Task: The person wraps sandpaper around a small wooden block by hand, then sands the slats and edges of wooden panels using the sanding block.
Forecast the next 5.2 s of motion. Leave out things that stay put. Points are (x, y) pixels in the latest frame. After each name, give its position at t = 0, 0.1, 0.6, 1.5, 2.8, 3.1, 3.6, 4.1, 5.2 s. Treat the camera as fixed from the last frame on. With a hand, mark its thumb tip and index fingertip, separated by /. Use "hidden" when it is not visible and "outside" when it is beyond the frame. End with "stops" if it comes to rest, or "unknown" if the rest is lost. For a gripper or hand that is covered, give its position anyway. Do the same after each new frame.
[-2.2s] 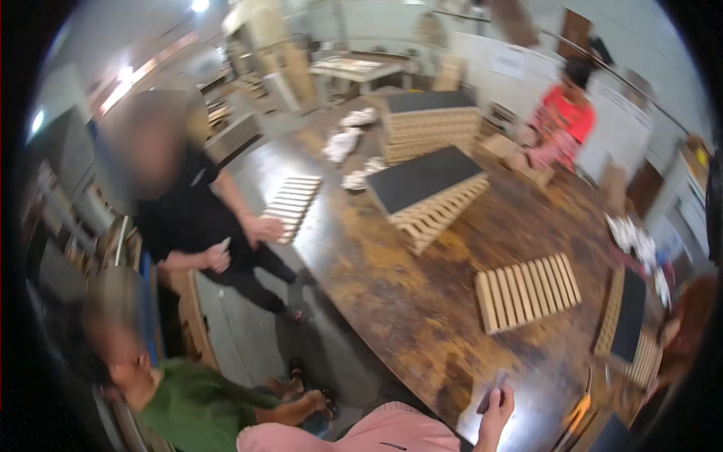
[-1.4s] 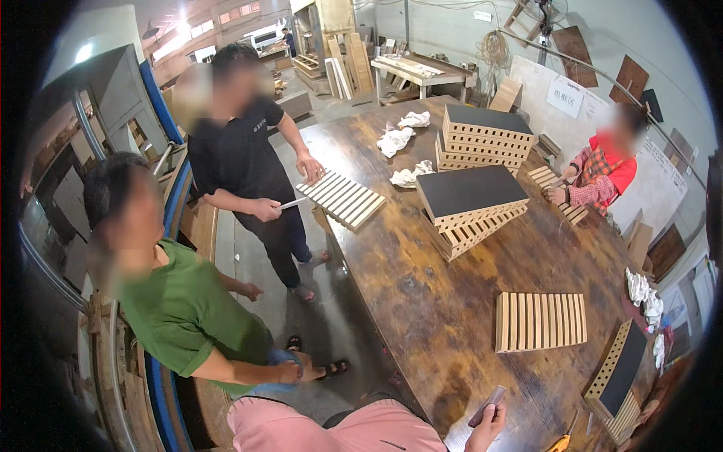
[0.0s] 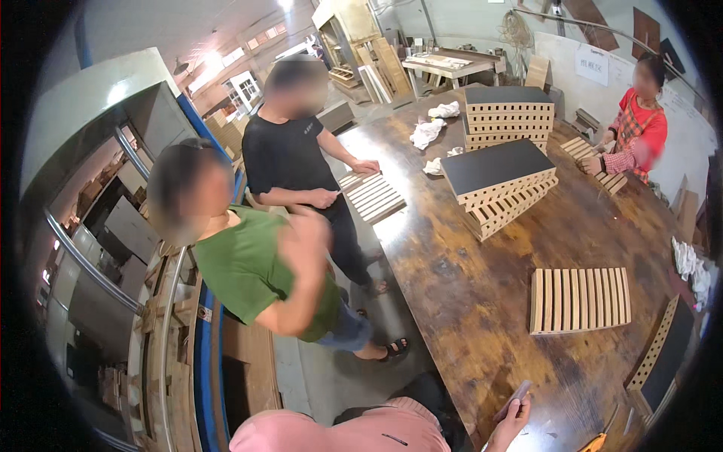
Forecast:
sandpaper-wrapped sanding block: (513, 400) (514, 405) (528, 424) (510, 443) (547, 352) (547, 357) (499, 431) (502, 403) (542, 437)
slatted wooden panel: (581, 298) (581, 298) (581, 298) (581, 298) (583, 334) (590, 336) (523, 386) stops
slatted wooden panel: hidden hidden hidden hidden hidden (604, 327) (604, 327) (573, 293) (496, 271)
left hand: (362, 407)/(364, 407) (361, 409)/(364, 410) (384, 411)/(387, 414) (412, 390)/(404, 388) (598, 322)/(596, 311) (598, 332)/(604, 317) (549, 369)/(567, 349) (549, 320)/(554, 294) (549, 433)/(542, 432)
right hand: (516, 399)/(515, 397) (523, 401)/(524, 397) (525, 424)/(530, 417) (512, 444)/(517, 439) (550, 353)/(549, 351) (552, 359)/(552, 354) (497, 433)/(500, 429) (498, 407)/(506, 405) (540, 439)/(537, 438)

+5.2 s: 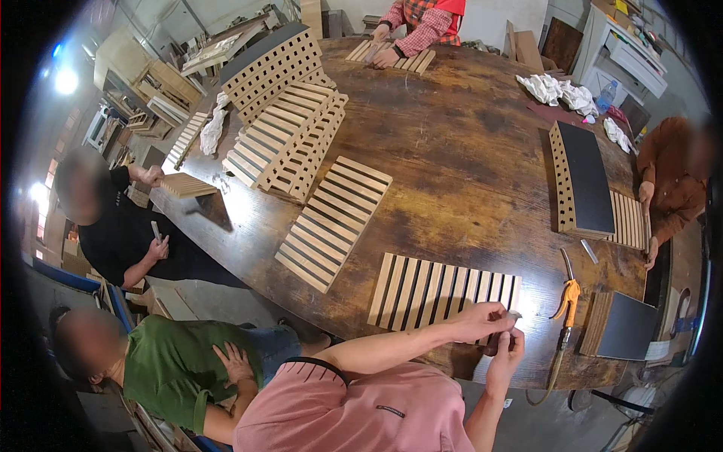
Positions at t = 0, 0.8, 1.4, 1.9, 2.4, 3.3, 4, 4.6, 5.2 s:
sandpaper-wrapped sanding block: (506, 328) (503, 333) (500, 324) (496, 339) (492, 347) (490, 352) (505, 355) (513, 307) (505, 318)
left hand: (509, 322)/(503, 322) (498, 299)/(499, 275) (497, 294)/(499, 276) (494, 297)/(497, 279) stops
right hand: (506, 331)/(502, 331) (507, 339)/(511, 332) (498, 328)/(509, 317) (495, 336)/(504, 325) (489, 351)/(500, 340) (489, 350)/(500, 339) (501, 362)/(512, 355) (507, 317)/(517, 308) (499, 327)/(506, 318)

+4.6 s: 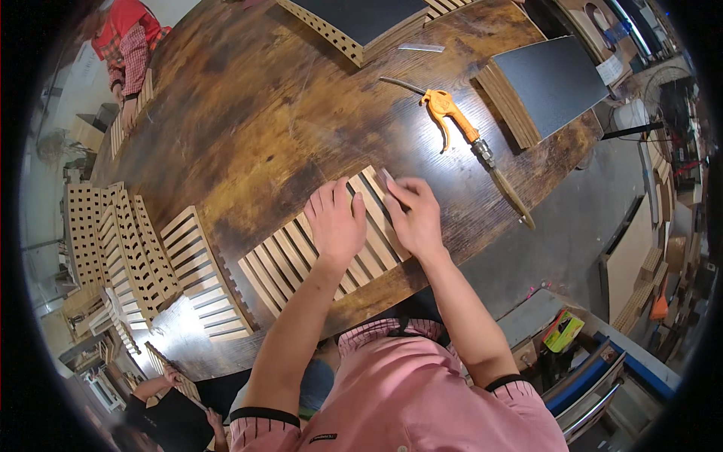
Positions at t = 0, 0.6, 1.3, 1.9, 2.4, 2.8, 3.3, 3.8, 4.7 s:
sandpaper-wrapped sanding block: (390, 188) (394, 205) (390, 192) (377, 170) (445, 265) (397, 265) (399, 233) (387, 224) (377, 209)
left hand: (358, 197)/(344, 179) (357, 199)/(342, 181) (359, 198)/(345, 181) (361, 197)/(345, 179) (358, 195)/(343, 176) (394, 258)/(390, 251) (353, 197)/(336, 181) (352, 202)/(337, 186) (349, 202)/(336, 185)
right hand: (395, 202)/(394, 184) (398, 219)/(394, 204) (395, 204)/(391, 189) (381, 179)/(379, 164) (446, 278)/(448, 262) (404, 272)/(397, 260) (403, 242)/(405, 224) (392, 236)/(385, 216) (381, 220)/(376, 197)

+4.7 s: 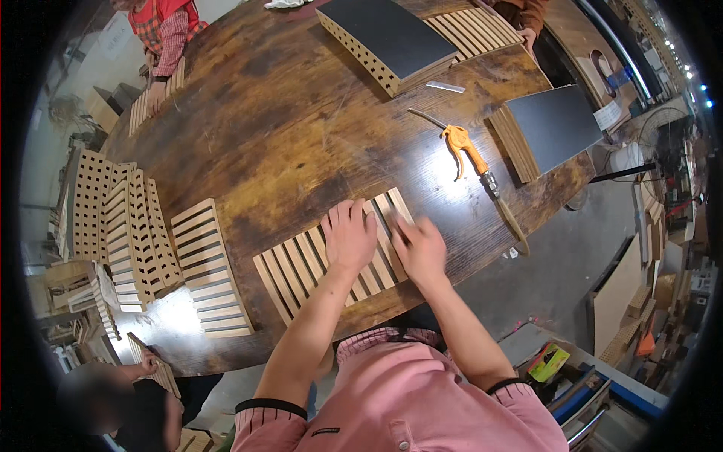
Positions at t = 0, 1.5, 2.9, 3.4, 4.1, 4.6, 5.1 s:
sandpaper-wrapped sanding block: (395, 225) (446, 272) (401, 261) (385, 210) (415, 270) (408, 260) (409, 263)
right hand: (397, 235)/(396, 214) (445, 283)/(453, 266) (405, 271)/(407, 256) (389, 220)/(390, 207) (418, 278)/(419, 262) (411, 267)/(411, 251) (410, 269)/(411, 253)

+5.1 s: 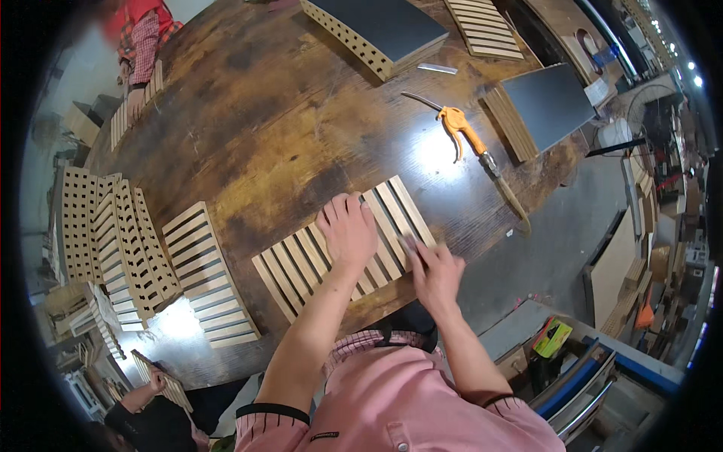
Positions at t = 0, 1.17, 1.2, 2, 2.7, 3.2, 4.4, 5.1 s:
sandpaper-wrapped sanding block: (411, 249) (416, 264) (423, 275) (368, 191) (405, 259) (414, 269) (395, 245) (366, 192)
left hand: (365, 207)/(358, 193) (361, 206)/(355, 194) (362, 206)/(356, 194) (355, 207)/(353, 187) (352, 211)/(343, 184) (351, 208)/(341, 180) (352, 207)/(346, 200) (352, 206)/(348, 198)
right hand: (413, 255)/(412, 238) (416, 265)/(417, 252) (427, 284)/(428, 271) (371, 203)/(369, 180) (406, 266)/(403, 248) (417, 280)/(414, 263) (399, 250)/(397, 232) (370, 195)/(369, 180)

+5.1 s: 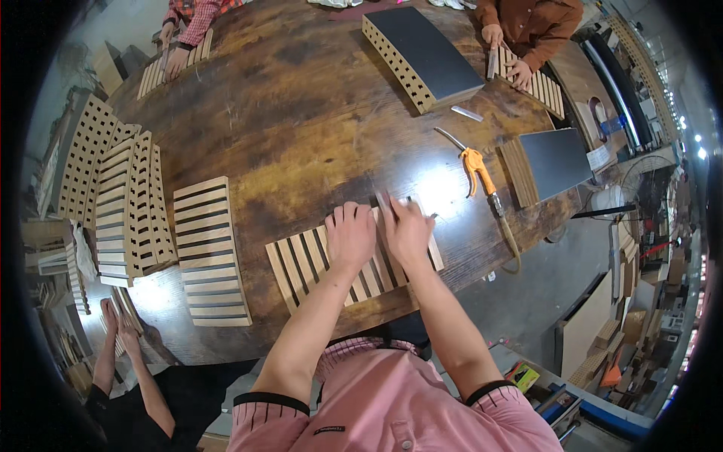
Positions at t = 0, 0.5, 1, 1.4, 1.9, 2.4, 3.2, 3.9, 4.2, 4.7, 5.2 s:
sandpaper-wrapped sanding block: (385, 207) (382, 200) (381, 195) (438, 304) (402, 274) (400, 274) (370, 198) (397, 266) (407, 281) (376, 220) (381, 223)
left hand: (370, 216)/(368, 209) (370, 215)/(368, 210) (370, 214)/(368, 209) (368, 216)/(364, 209) (366, 214)/(363, 206) (355, 218)/(353, 198) (357, 217)/(355, 196) (354, 217)/(351, 192) (356, 216)/(352, 199) (353, 215)/(349, 211) (358, 215)/(354, 212)
right hand: (389, 210)/(390, 196) (388, 203)/(389, 191) (388, 201)/(390, 189) (438, 311)/(442, 299) (401, 279)/(404, 264) (399, 278)/(398, 264) (373, 212)/(374, 196) (396, 272)/(398, 257) (406, 289)/(411, 275) (380, 227)/(381, 215) (385, 228)/(386, 215)

